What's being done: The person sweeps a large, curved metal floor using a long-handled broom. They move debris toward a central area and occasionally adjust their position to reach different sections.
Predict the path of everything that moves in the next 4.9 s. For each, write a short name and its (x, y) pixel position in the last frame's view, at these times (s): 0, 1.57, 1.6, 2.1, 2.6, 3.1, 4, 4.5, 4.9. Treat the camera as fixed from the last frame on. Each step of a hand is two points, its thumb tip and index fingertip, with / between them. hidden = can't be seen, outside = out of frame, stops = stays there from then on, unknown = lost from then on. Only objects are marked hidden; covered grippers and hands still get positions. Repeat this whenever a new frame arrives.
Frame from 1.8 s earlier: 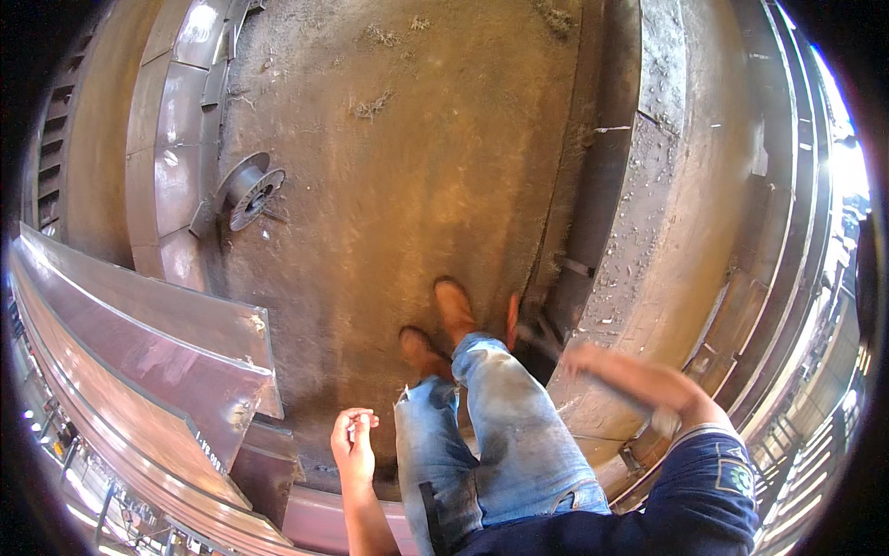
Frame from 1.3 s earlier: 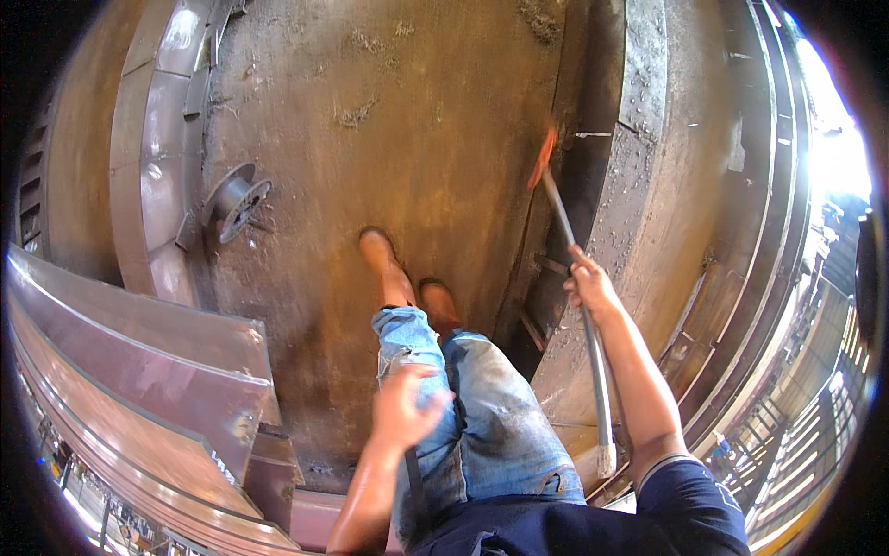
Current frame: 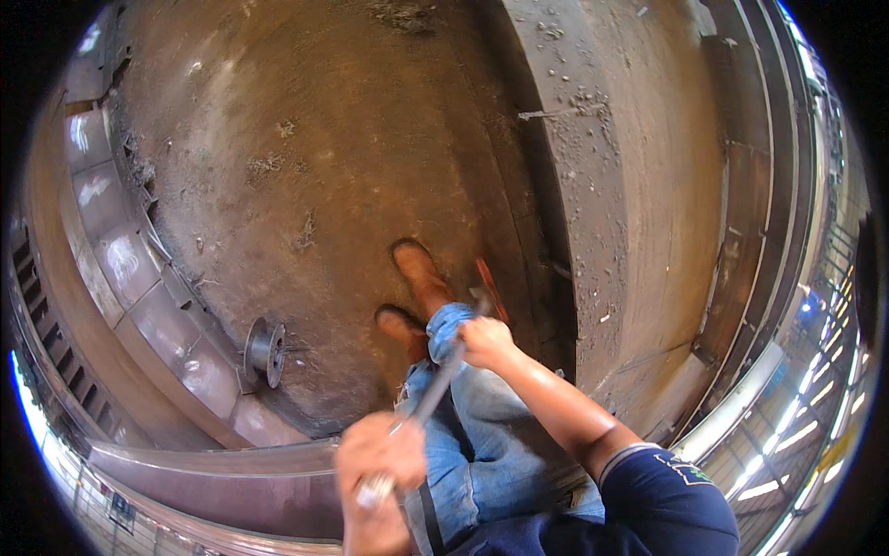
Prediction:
long-handled broom with orange head: (457, 354) (310, 285) (300, 270) (339, 403) (376, 423) (273, 259) (231, 187) (173, 204) (153, 130)
left hand: (413, 486)/(396, 479) (317, 504)/(296, 503) (361, 509)/(327, 513) (354, 495)/(309, 481) (402, 403)/(396, 400) (315, 238)/(300, 232) (262, 189)/(254, 188) (196, 204)/(197, 205) (197, 118)/(190, 108)
right hand: (461, 347)/(464, 343) (343, 257)/(360, 258) (329, 237)/(345, 239) (369, 414)/(356, 409) (357, 447)/(362, 437) (213, 276)/(243, 272) (193, 155)/(204, 154) (135, 79)/(158, 80) (77, 109)/(94, 104)

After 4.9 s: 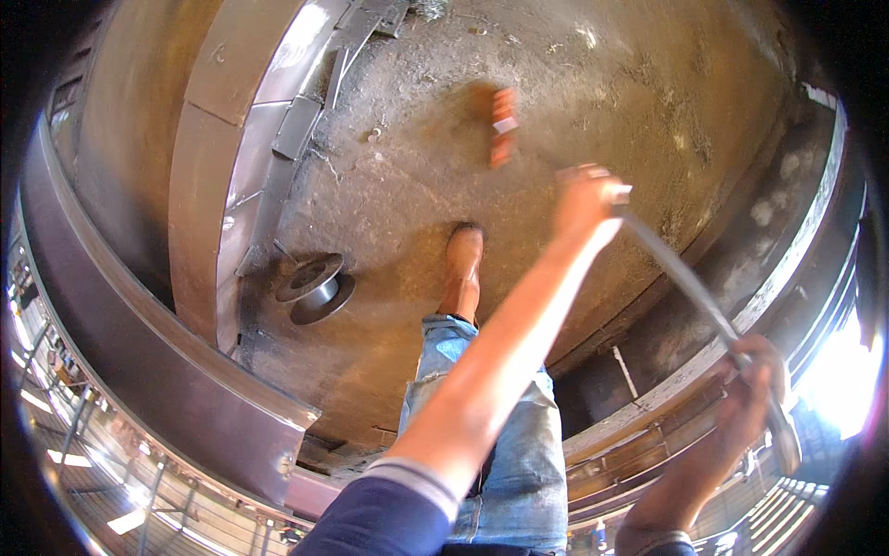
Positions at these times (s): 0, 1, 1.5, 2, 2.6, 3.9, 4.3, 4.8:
long-handled broom with orange head: (631, 220) (699, 158) (544, 80) (777, 79) hidden outside (739, 1) outside
left hand: (610, 212)/(622, 198) (679, 155)/(681, 146) (500, 93)/(491, 107) (751, 80)/(758, 75) outside outside (694, 10)/(704, 3) outside
right hand: (753, 361)/(738, 350) (831, 383)/(827, 357) (762, 142)/(732, 176) unknown

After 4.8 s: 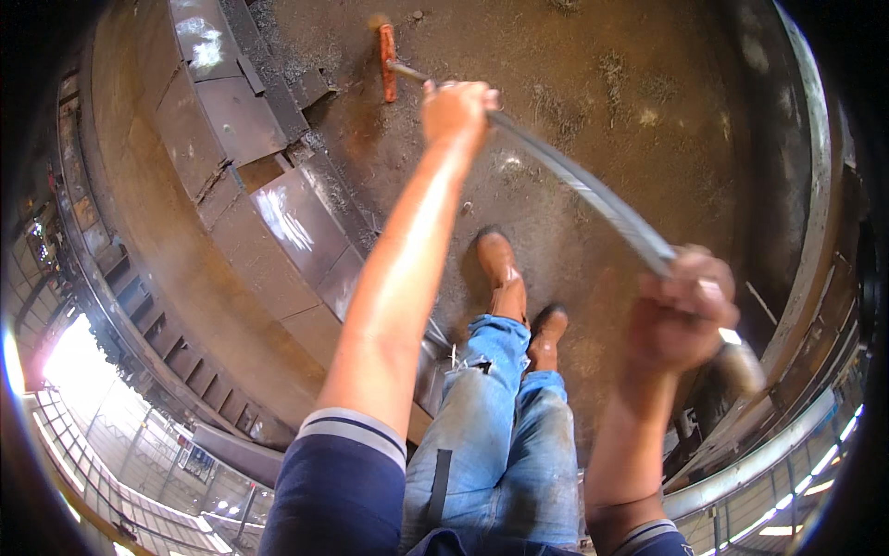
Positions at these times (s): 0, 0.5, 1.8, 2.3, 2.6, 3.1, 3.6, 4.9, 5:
long-handled broom with orange head: (503, 124) (438, 182) (480, 140) (491, 120) (424, 149) (751, 172) (612, 319) (636, 369) (672, 338)
left hand: (478, 99)/(470, 110) (414, 162)/(409, 172) (467, 127)/(462, 129) (466, 117)/(456, 118) (403, 140)/(397, 146) (744, 161)/(713, 151) (646, 369)/(634, 376) (633, 440)/(624, 429) (658, 501)/(645, 485)
right hand: (716, 277)/(693, 297) (573, 184)/(577, 215) (704, 228)/(689, 255) (720, 214)/(705, 242) (604, 150)/(580, 173) unknown

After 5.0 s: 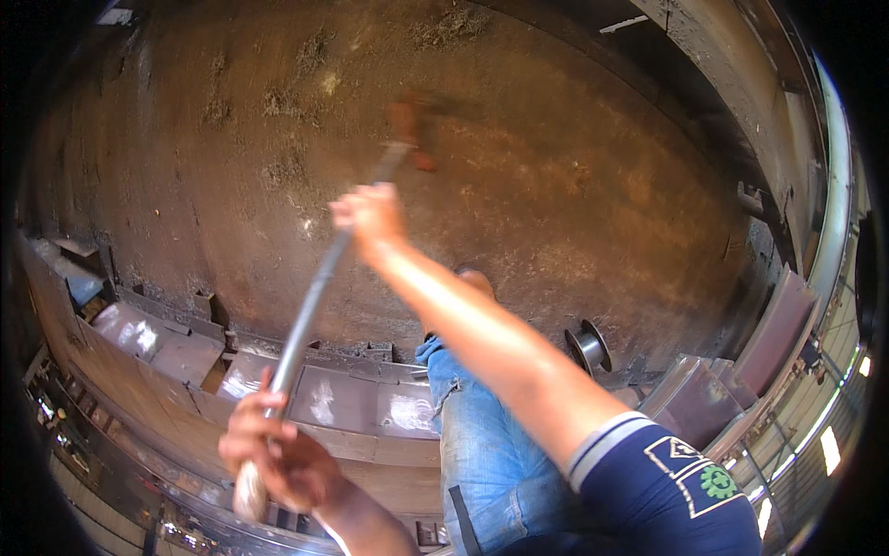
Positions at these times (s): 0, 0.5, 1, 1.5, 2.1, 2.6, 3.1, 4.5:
long-handled broom with orange head: (342, 239) (458, 223) (270, 79) (606, 102) (261, 84) (474, 4) outside (139, 39)
left hand: (259, 465)/(271, 446) (245, 316)/(276, 310) outside/(131, 122) (546, 83)/(547, 91) unknown
right hand: (351, 189)/(355, 194) (473, 226)/(494, 226) (261, 141)/(278, 144) (594, 130)/(599, 128) (285, 161)/(289, 160) (485, 29)/(492, 29) (406, 49)/(426, 49) (205, 67)/(203, 66)

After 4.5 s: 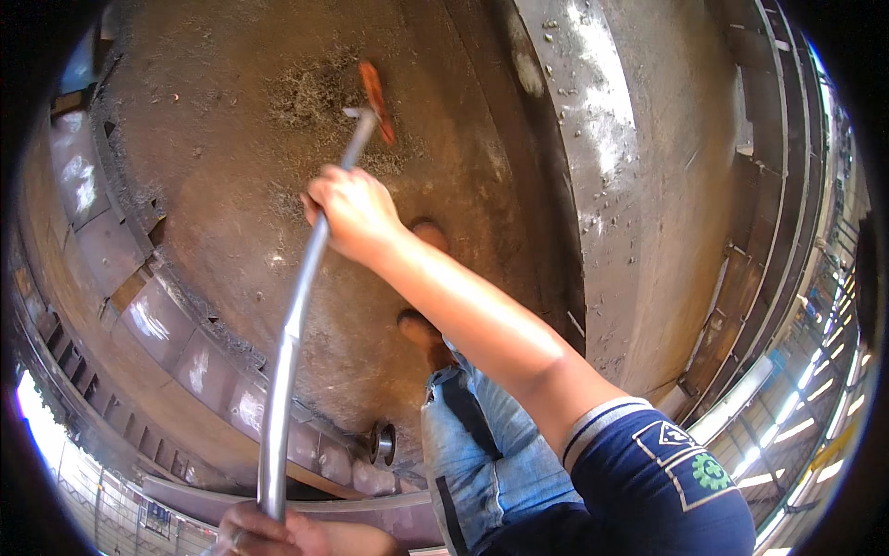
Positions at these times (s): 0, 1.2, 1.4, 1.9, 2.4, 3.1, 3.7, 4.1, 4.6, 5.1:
long-handled broom with orange head: (320, 236) (375, 417) (337, 428) (395, 451) (323, 175) (290, 277) (295, 378) (178, 201) (170, 183) (183, 297)
left hand: outside (440, 549)/(423, 546) (442, 551)/(431, 552) (537, 517)/(520, 513) (451, 447)/(453, 446) (399, 462)/(404, 458) (367, 456)/(376, 455) (348, 440)/(354, 438) (239, 426)/(244, 423) (241, 410)/(247, 409)
right hand: (335, 214)/(334, 211) (386, 360)/(387, 358) (341, 351)/(328, 346) (418, 436)/(421, 428) (327, 191)/(336, 174) (289, 290)/(300, 271) (301, 392)/(307, 375) (187, 218)/(196, 199) (160, 201)/(177, 171) (177, 301)/(193, 282)

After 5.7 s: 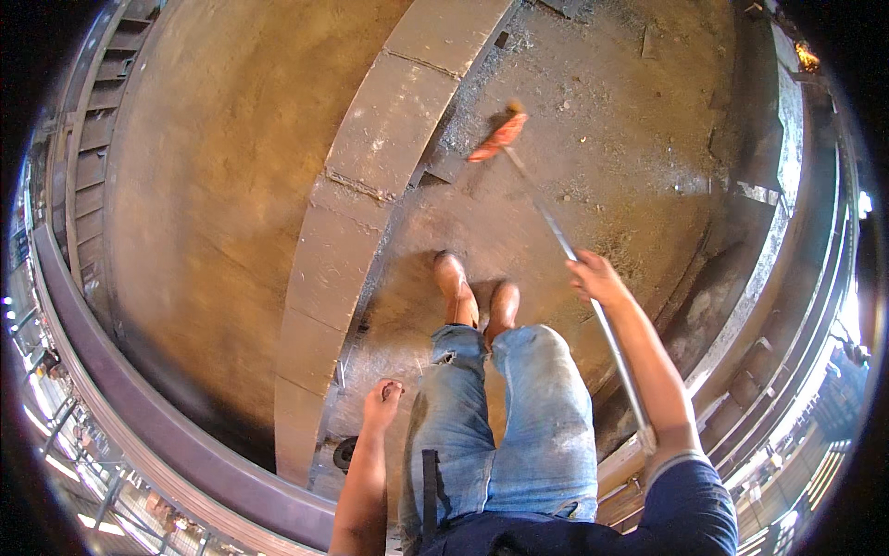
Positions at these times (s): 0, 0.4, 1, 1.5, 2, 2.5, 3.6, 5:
long-handled broom with orange head: (563, 242) (607, 221) (606, 197) (598, 158) (592, 141) (615, 143) (633, 113) (650, 151)
left hand: (398, 384)/(398, 383) (371, 350)/(373, 352) (505, 295)/(505, 295) (486, 341)/(490, 343) (482, 329)/(486, 329) (461, 345)/(465, 344) (478, 325)/(476, 329) (457, 267)/(457, 271)
right hand: (569, 261)/(572, 252) (603, 243)/(605, 227) (622, 208)/(607, 191) (617, 163)/(601, 152) (605, 154)/(596, 145) (621, 157)/(606, 147) (634, 119)/(635, 117) (652, 157)/(648, 158)

